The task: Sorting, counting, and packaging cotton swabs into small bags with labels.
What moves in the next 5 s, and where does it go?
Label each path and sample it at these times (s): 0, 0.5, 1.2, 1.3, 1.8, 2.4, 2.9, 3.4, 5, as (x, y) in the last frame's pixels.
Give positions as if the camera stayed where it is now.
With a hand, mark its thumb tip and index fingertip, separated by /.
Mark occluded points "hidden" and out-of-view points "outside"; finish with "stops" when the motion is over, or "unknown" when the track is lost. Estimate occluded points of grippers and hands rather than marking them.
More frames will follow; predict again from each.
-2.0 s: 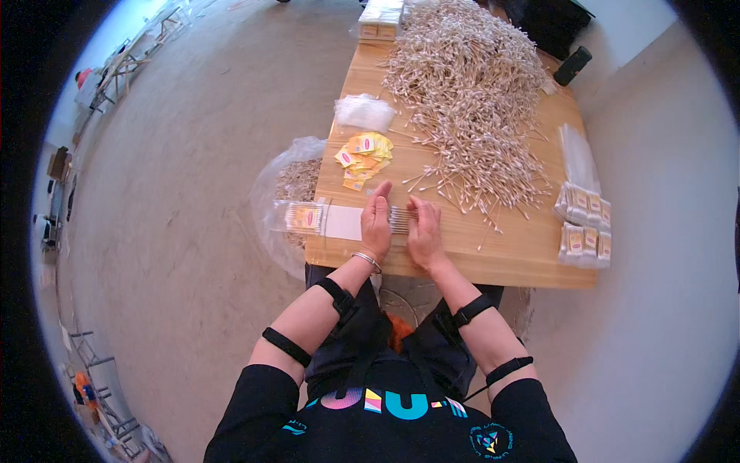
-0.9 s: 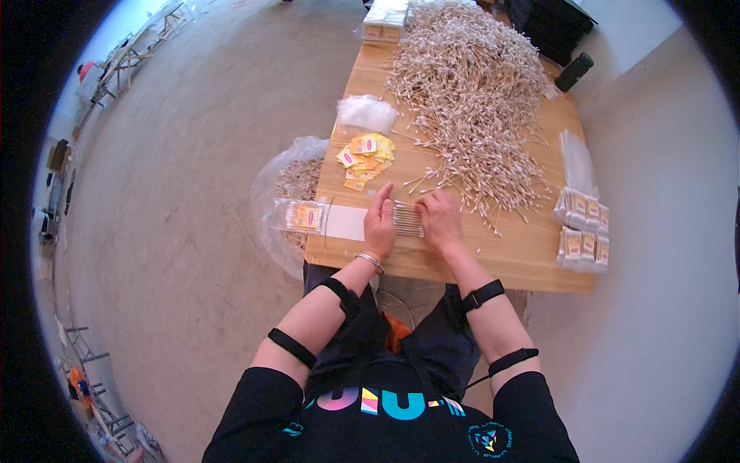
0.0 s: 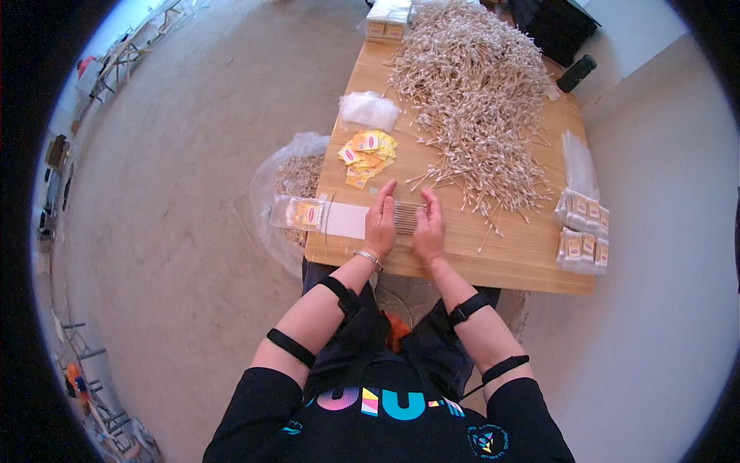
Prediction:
right hand: (422, 208)/(426, 190) (393, 240)/(418, 205) (385, 237)/(415, 203) (384, 240)/(410, 204) (382, 243)/(407, 206) unknown

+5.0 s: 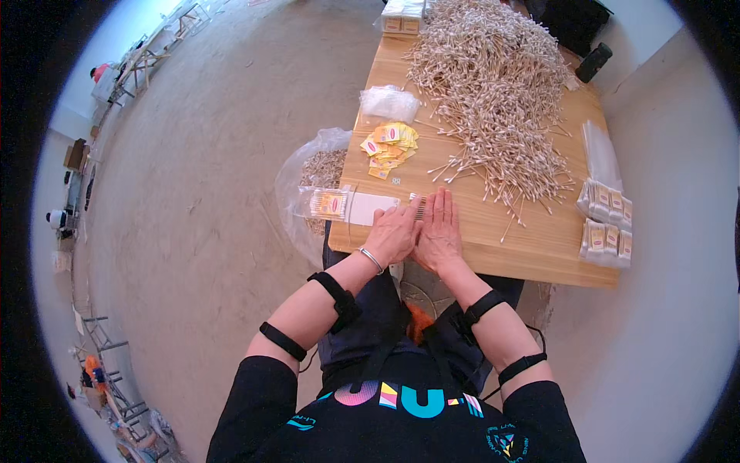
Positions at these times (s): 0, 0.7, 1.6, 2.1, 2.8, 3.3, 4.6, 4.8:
first row of cotton swabs: (421, 208) (420, 212) (386, 209) (369, 207) (357, 207) (349, 207) hidden hidden
left hand: (420, 226)/(417, 199) (415, 227)/(413, 205) (372, 195)/(371, 177) (332, 191)/(325, 178) (329, 188)/(334, 180) (315, 180)/(332, 176) (405, 215)/(411, 195) (430, 219)/(440, 198)
right hand: (414, 228)/(433, 194) (414, 232)/(434, 199) (374, 231)/(396, 194) (356, 229)/(383, 190) unknown

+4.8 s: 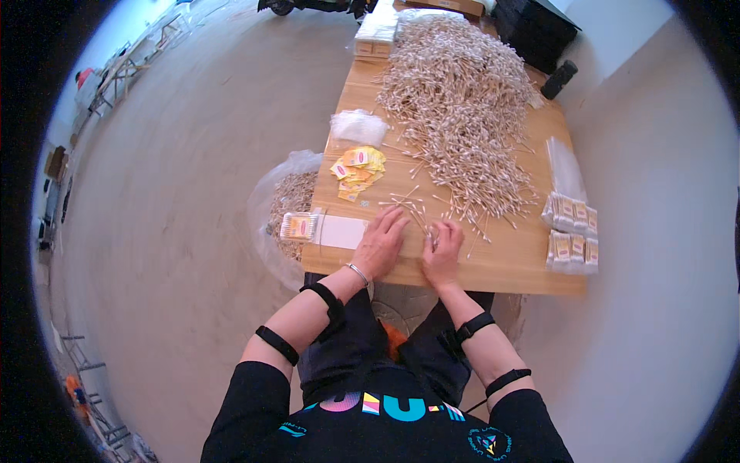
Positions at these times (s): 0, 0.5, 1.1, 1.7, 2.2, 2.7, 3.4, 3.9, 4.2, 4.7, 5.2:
second row of cotton swabs: (405, 208) (412, 203) (407, 244) (403, 234) (404, 238) (401, 234) (405, 232) (391, 232) (391, 232) (389, 230) (404, 236)
left hand: (399, 239)/(409, 218) (399, 209)/(401, 203) (390, 247)/(398, 241) (393, 237)/(395, 227) (393, 240)/(396, 223) (393, 241)/(391, 212) (391, 232)/(390, 213) (381, 214)/(379, 217) (267, 226)/(258, 220) (349, 238)/(351, 213) (393, 245)/(393, 217)
right hand: (425, 238)/(431, 223) (433, 231)/(437, 224) (428, 227)/(430, 220) (425, 232)/(424, 226) (428, 220)/(428, 217) (427, 220)/(424, 216) (427, 217)/(430, 213) (395, 227)/(399, 226) (426, 213)/(428, 211) (384, 260)/(403, 223) (400, 252)/(421, 217)

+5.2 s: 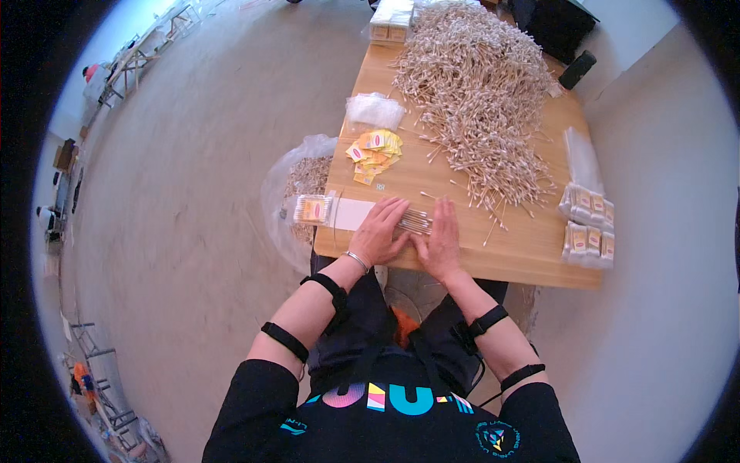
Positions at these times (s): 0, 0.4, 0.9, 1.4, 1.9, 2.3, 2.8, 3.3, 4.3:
left hand: (404, 230)/(405, 201) (405, 233)/(408, 205) (404, 232)/(405, 205) (406, 230)/(402, 194) (407, 234)/(406, 203) (407, 233)/(400, 196) (391, 215)/(380, 186) (393, 205)/(392, 189) (383, 199)/(388, 186)
right hand: (412, 237)/(433, 202) (428, 215)/(441, 187) (442, 200)/(440, 197) (416, 204)/(413, 200) (480, 235)/(488, 230) (426, 204)/(423, 203) (429, 206)/(438, 188) (428, 203)/(432, 187) (420, 205)/(430, 181)

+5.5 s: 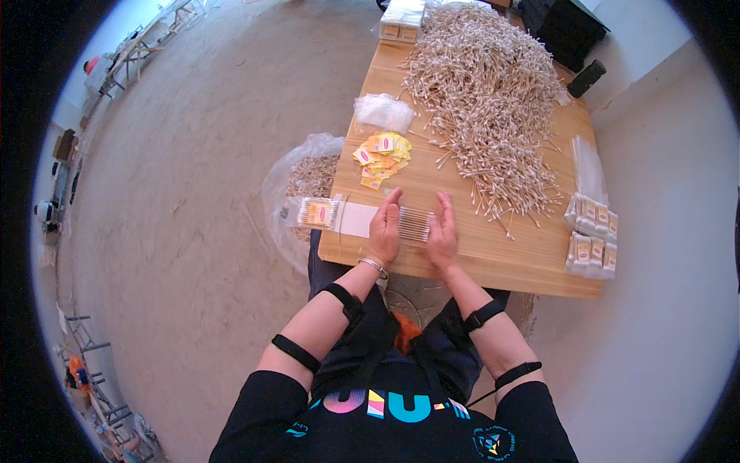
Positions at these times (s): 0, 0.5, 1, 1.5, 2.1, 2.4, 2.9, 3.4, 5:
left hand: (392, 203)/(397, 190) (391, 203)/(396, 189) (389, 201)/(395, 189) (387, 201)/(394, 188) (386, 200)/(393, 189) (396, 207)/(399, 192) (406, 265)/(405, 233) (409, 265)/(405, 231) (414, 248)/(405, 217)
right hand: (431, 219)/(438, 194) (469, 217)/(476, 209) (425, 218)/(423, 215) (400, 244)/(423, 208) (397, 246)/(420, 210) (396, 249)/(418, 210) (398, 256)/(419, 209) (397, 255)/(420, 208) (401, 247)/(419, 209)

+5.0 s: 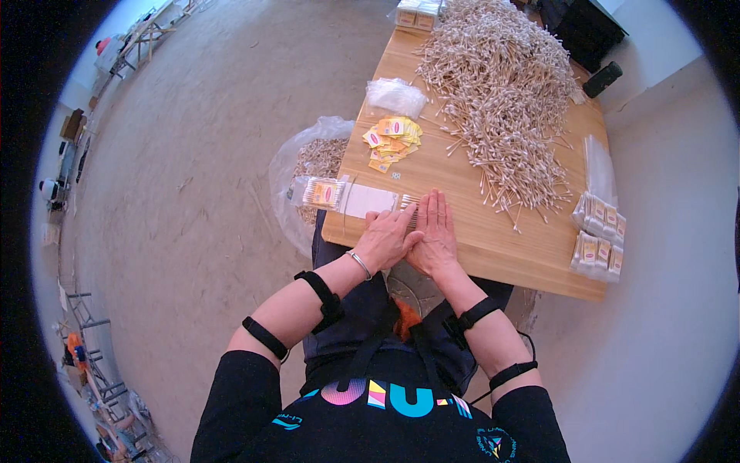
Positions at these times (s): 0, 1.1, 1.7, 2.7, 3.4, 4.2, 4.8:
second row of cotton swabs: (413, 211) (414, 215) (374, 205) (363, 202) (350, 198) hidden hidden
clear labeled swab bag: (323, 193) (323, 193) (323, 193) (327, 194) (339, 197) (334, 192) (318, 189)
left hand: (419, 235)/(413, 203) (405, 225)/(408, 202) (362, 182)/(369, 170) (324, 183)/(315, 160) (322, 178)/(327, 169) (323, 172)/(338, 168) (351, 184)/(349, 170)
right hand: (407, 234)/(427, 196) (403, 241)/(426, 201) (363, 223)/(391, 192) (351, 225)/(383, 190) (331, 224)/(362, 187) (336, 186)/(350, 164) (481, 191)/(506, 179)

